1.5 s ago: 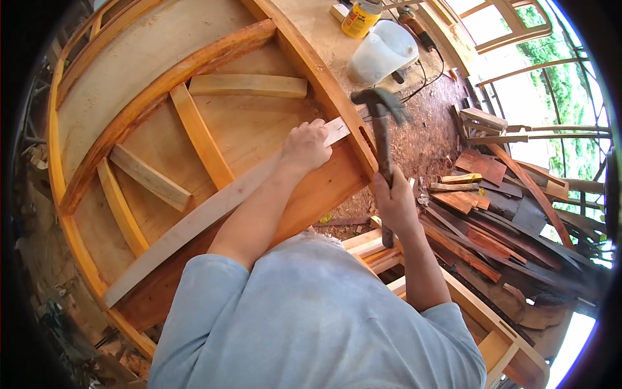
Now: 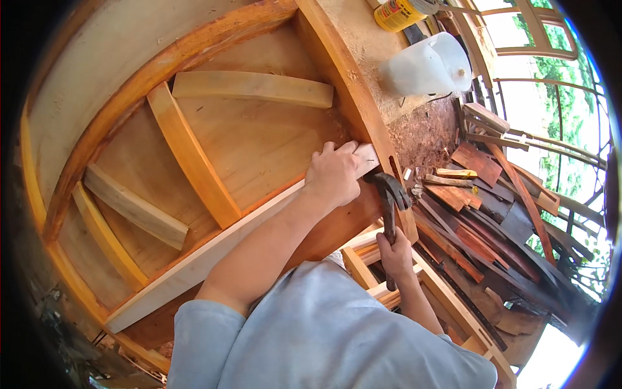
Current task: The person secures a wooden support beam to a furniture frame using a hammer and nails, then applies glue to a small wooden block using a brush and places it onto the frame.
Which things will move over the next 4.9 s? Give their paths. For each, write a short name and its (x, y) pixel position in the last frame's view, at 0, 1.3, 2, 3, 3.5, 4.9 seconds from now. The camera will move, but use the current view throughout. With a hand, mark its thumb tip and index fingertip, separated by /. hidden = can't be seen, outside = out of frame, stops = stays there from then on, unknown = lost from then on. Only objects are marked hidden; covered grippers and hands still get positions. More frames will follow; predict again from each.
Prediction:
claw hammer: (389, 220) (346, 208) (380, 230) (412, 193) (370, 235) (422, 205)
left hand: (349, 174)/(353, 163) (345, 170)/(350, 144) (342, 167)/(344, 142) (349, 160)/(350, 149) (345, 164)/(347, 145) (346, 163)/(349, 150)
right hand: (380, 232)/(386, 238) (363, 206)/(354, 208) (386, 248)/(383, 247) (399, 216)/(397, 222) (374, 239)/(365, 242) (407, 230)/(404, 225)

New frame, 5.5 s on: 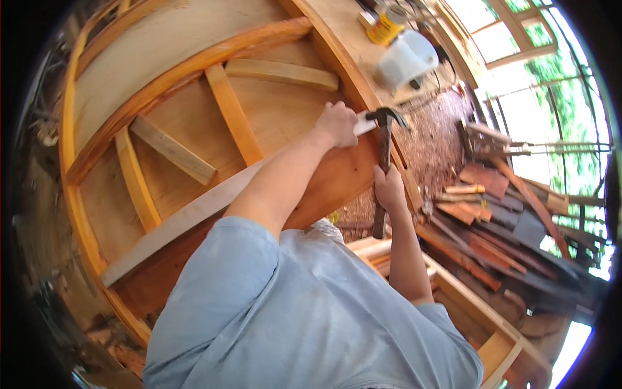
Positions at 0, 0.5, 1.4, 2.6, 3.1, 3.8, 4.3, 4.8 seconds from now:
claw hammer: (385, 159) (407, 146) (390, 133) (400, 144) stops
yellow glue can: (387, 26) (387, 26) (387, 26) (387, 26) (387, 26) (388, 37) outside (371, 48)
left hand: (352, 136)/(351, 125) (287, 171)/(272, 161) (205, 154)/(186, 161) (199, 171)/(187, 177) (202, 172)/(189, 179) (208, 172)/(197, 180) (235, 111)/(227, 109) (269, 96)/(264, 89)
right hand: (376, 167)/(380, 172) (406, 164)/(404, 155) (395, 134)/(402, 124) (410, 60)/(432, 58) (393, 26)/outside (400, 39)/(387, 24) outside (404, 59)/(385, 23)

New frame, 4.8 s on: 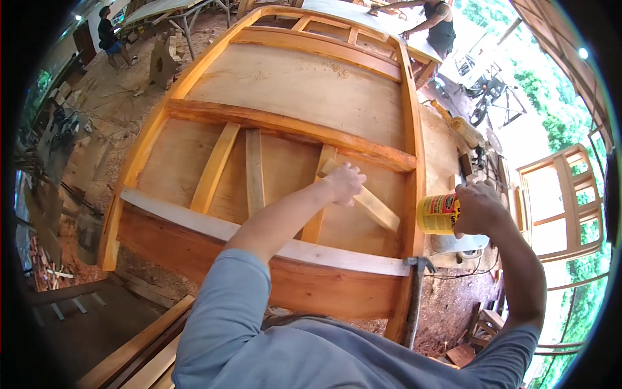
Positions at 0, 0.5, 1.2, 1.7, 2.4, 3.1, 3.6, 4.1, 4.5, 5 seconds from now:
pale wooden block with angled end: (255, 172) (255, 172) (258, 169) (242, 178) (244, 181) (250, 174) (247, 174) (260, 169) (263, 167) (259, 181)
yellowish wooden block: (364, 197) (320, 184) (320, 201) stops
yellow glue can: (441, 214) (386, 211) (380, 203) stops
left hand: (349, 198)/(348, 190) (320, 203)/(310, 197) (272, 205)/(259, 194) (237, 165)/(248, 175) (240, 164)/(252, 174) (245, 172)/(259, 173) (244, 171)/(256, 171) (237, 163)/(269, 162) (237, 161)/(273, 159) (257, 172)/(266, 175)
right hand: (459, 232)/(462, 197) (392, 218)/(396, 200) (348, 292)/(344, 295) (349, 251)/(350, 252) (348, 243)/(349, 240) stops

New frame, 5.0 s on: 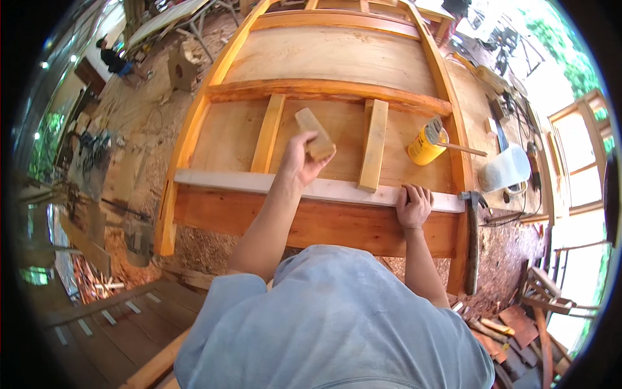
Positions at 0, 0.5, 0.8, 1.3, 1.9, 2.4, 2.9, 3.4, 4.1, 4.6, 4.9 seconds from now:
pale wooden block with angled end: (315, 134) (315, 152) (312, 148) (311, 143) (319, 151) (345, 197) stops
thin wooden glue applicator stick: (464, 149) (449, 147) (449, 140) (455, 144) (464, 163) (402, 186) (395, 206) (415, 179) (412, 166) (412, 170) (415, 186)
left hand: (311, 126)/(319, 130) (325, 169)/(321, 167) (325, 177)/(321, 175) (325, 176)/(322, 175) (319, 190)/(318, 184) (312, 191)/(330, 211) (315, 193)/(330, 208) (316, 191)/(333, 210) stops
right hand: (406, 186)/(406, 184) (458, 136)/(461, 135) (463, 138)/(465, 138) (471, 149)/(473, 150) (460, 196)/(460, 190) (412, 214)/(415, 201) (419, 226)/(416, 213) (437, 206)/(434, 196) (431, 188)/(430, 182) (426, 197)/(424, 189) (431, 202)/(430, 194)

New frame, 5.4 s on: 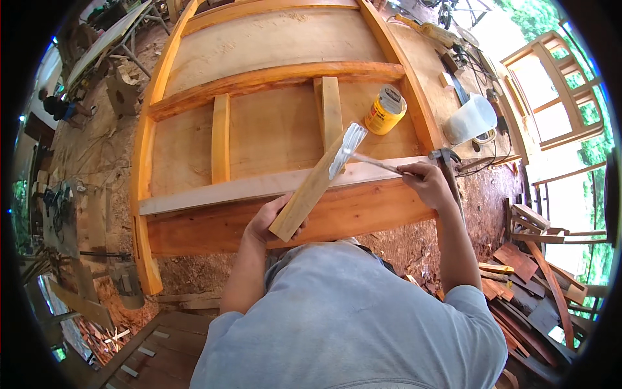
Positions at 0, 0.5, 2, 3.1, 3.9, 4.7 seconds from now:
thin wooden glue applicator stick: (377, 163) (371, 123) (386, 161) (358, 175) (377, 173) (399, 154)
right hand: (404, 173)/(399, 166) (398, 140)/(396, 133) (412, 167)/(409, 161) (388, 187)/(382, 179) (402, 184)/(397, 188) (414, 179)/(414, 167)

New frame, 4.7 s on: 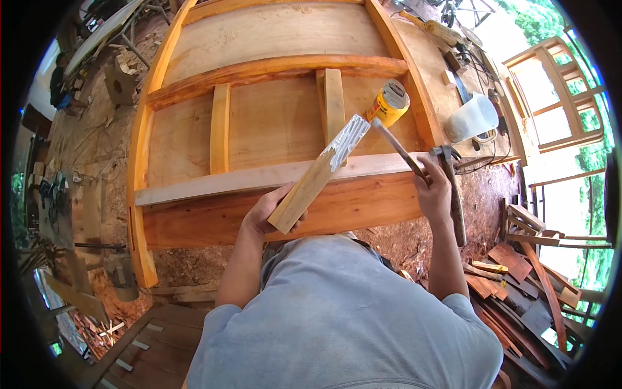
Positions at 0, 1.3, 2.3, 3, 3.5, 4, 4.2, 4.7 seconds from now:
thin wooden glue applicator stick: (399, 149) (385, 167) (328, 141) (323, 168) (336, 175) (356, 191) (323, 196) (383, 136)
right hand: (414, 175)/(414, 162) (404, 194)/(402, 179) (354, 174)/(352, 168) (347, 188)/(344, 198) (365, 199)/(360, 201) (377, 214)/(373, 219) (356, 211)/(352, 216) (407, 162)/(407, 152)

